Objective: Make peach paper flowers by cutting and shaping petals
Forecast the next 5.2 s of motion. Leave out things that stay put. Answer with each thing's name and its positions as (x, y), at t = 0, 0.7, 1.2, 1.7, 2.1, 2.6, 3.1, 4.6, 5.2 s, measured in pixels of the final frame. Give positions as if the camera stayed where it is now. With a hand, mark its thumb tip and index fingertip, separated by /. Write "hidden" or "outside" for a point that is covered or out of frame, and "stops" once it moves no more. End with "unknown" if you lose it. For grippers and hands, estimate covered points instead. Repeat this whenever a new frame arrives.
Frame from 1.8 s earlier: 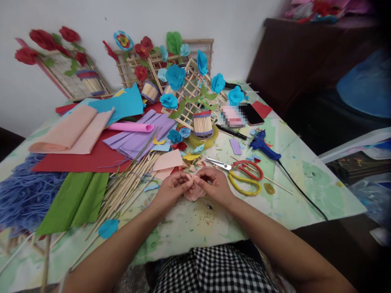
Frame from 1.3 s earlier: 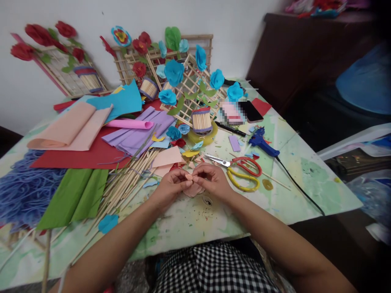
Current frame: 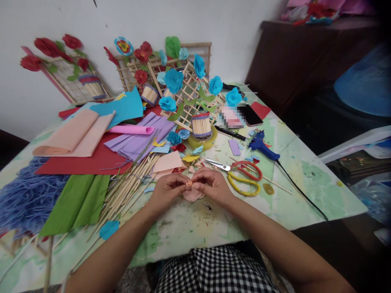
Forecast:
scissors with red and yellow handles: (235, 173) (235, 173) (232, 170) (221, 168) (204, 178) (205, 181) (206, 180) (208, 184) (221, 164)
small peach paper petal cutout: (189, 185) (183, 175) (179, 171) (176, 167) (173, 175) (173, 177) (174, 177) (176, 172) (176, 169)
left hand: (191, 186)/(190, 185) (186, 177)/(185, 176) (180, 171)/(181, 167) (176, 167)/(177, 167) (179, 175)/(178, 172) (180, 179)/(179, 174) (182, 179)/(180, 175) (181, 177)/(180, 176) (179, 170)/(178, 172)
right hand: (192, 185)/(191, 183) (219, 174)/(220, 167) (243, 184)/(236, 168) (224, 176)/(227, 154) (204, 187)/(202, 165) (204, 190)/(200, 169) (206, 189)/(201, 169) (207, 192)/(203, 174) (221, 172)/(223, 155)

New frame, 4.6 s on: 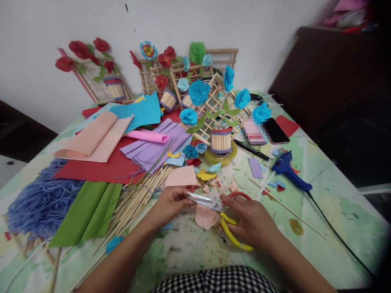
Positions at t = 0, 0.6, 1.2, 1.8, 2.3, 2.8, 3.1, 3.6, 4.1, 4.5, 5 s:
scissors with red and yellow handles: (224, 210) (240, 190) (246, 209) (258, 229) stops
small peach paper petal cutout: (191, 195) (192, 194) (199, 199) (199, 201) (199, 202) (201, 202) (198, 200) (196, 203) (202, 202) (199, 203) (200, 200)
left hand: (196, 202)/(195, 200) (196, 196)/(193, 197) (198, 203)/(197, 191) (201, 204)/(195, 199) (200, 202)/(197, 195) (199, 203)/(194, 189) stops
right hand: (223, 221)/(219, 198) (240, 198)/(243, 179) (230, 200)/(233, 185) (200, 202)/(198, 200) (201, 202)/(204, 204) (207, 200)/(209, 200) (201, 200)/(205, 201) (197, 211)/(194, 205) (199, 202)/(204, 206) (202, 207)/(204, 209) (206, 202)/(206, 201)

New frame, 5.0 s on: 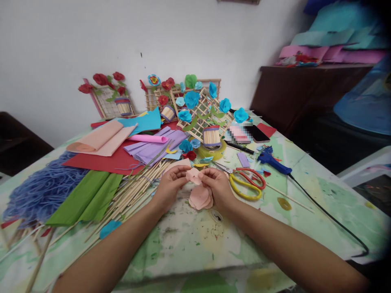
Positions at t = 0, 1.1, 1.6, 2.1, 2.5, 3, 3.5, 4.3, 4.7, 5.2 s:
scissors with red and yellow handles: (237, 177) (237, 177) (237, 177) (237, 177) (237, 177) (237, 177) (228, 173) (204, 185) stops
small peach paper petal cutout: (194, 175) (197, 176) (195, 178) (194, 178) (189, 175) (185, 174) (182, 171) (183, 175) stops
left hand: (192, 177)/(191, 169) (194, 179)/(191, 169) (193, 177)/(190, 167) (193, 177)/(190, 167) (192, 175)/(188, 167) (188, 174)/(184, 165) (186, 172)/(181, 164) (189, 173)/(187, 172) stops
right hand: (199, 175)/(200, 177) (202, 172)/(203, 174) (200, 176)/(200, 178) (201, 180)/(199, 180) (215, 166)/(210, 164) (235, 172)/(239, 168) (244, 180)/(240, 167) (207, 189)/(207, 173) stops

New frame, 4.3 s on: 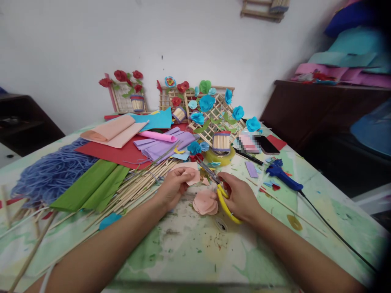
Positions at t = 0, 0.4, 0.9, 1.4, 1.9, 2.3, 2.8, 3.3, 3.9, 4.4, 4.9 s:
small peach paper petal cutout: (192, 176) (191, 176) (191, 178) (191, 178) (191, 178) (189, 178) (195, 178) (206, 194) (203, 190) (193, 180) (192, 180)
left hand: (198, 174)/(196, 174) (198, 173)/(195, 174) (199, 174)/(198, 173) (200, 174)/(198, 173) (200, 174)/(196, 173) (199, 174)/(195, 174) (201, 181)/(200, 179) (213, 202)/(210, 183) (207, 184)/(204, 173) (197, 173)/(192, 157) (196, 173)/(192, 157)
right hand: (214, 194)/(215, 177) (215, 194)/(214, 179) (214, 196)/(213, 179) (215, 196)/(213, 180) (217, 195)/(213, 179) (218, 196)/(212, 180) (216, 193)/(214, 179) (208, 202)/(206, 184) (212, 197)/(212, 182) stops

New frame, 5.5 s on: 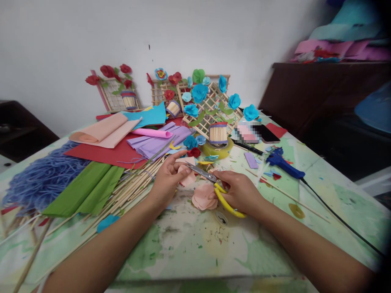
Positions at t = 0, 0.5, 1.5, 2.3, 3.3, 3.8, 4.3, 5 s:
small peach paper petal cutout: (188, 177) (187, 175) (188, 175) (186, 175) (181, 175) (181, 173) (206, 193) (204, 193)
left hand: (192, 169)/(187, 151) (191, 168)/(186, 148) (192, 168)/(187, 149) (191, 168)/(188, 148) (190, 170)/(188, 148) (191, 167)/(187, 147) (214, 198)/(208, 166) (210, 188)/(205, 165)
right hand: (212, 192)/(211, 180) (213, 191)/(211, 176) (216, 190)/(211, 175) (219, 189)/(212, 174) (220, 187)/(212, 175) (218, 187)/(213, 176) (209, 200)/(203, 183) (211, 200)/(203, 185)

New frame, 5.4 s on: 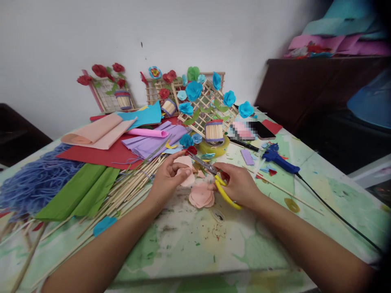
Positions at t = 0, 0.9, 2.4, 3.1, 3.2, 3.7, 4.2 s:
scissors with red and yellow handles: (219, 177) (214, 180) (216, 180) (223, 172) (225, 171) (241, 165) (244, 171)
small peach paper petal cutout: (186, 177) (183, 175) (180, 174) (179, 172) (180, 171) (179, 172) (184, 172)
left hand: (192, 170)/(185, 152) (186, 167)/(179, 146) (187, 168)/(180, 144) (186, 167)/(182, 146) (187, 167)/(182, 147) stops
right hand: (211, 185)/(211, 169) (211, 188)/(207, 171) (214, 186)/(208, 172) (220, 177)/(222, 172) (224, 174)/(224, 168) (241, 168)/(232, 159) (231, 156)/(233, 155)

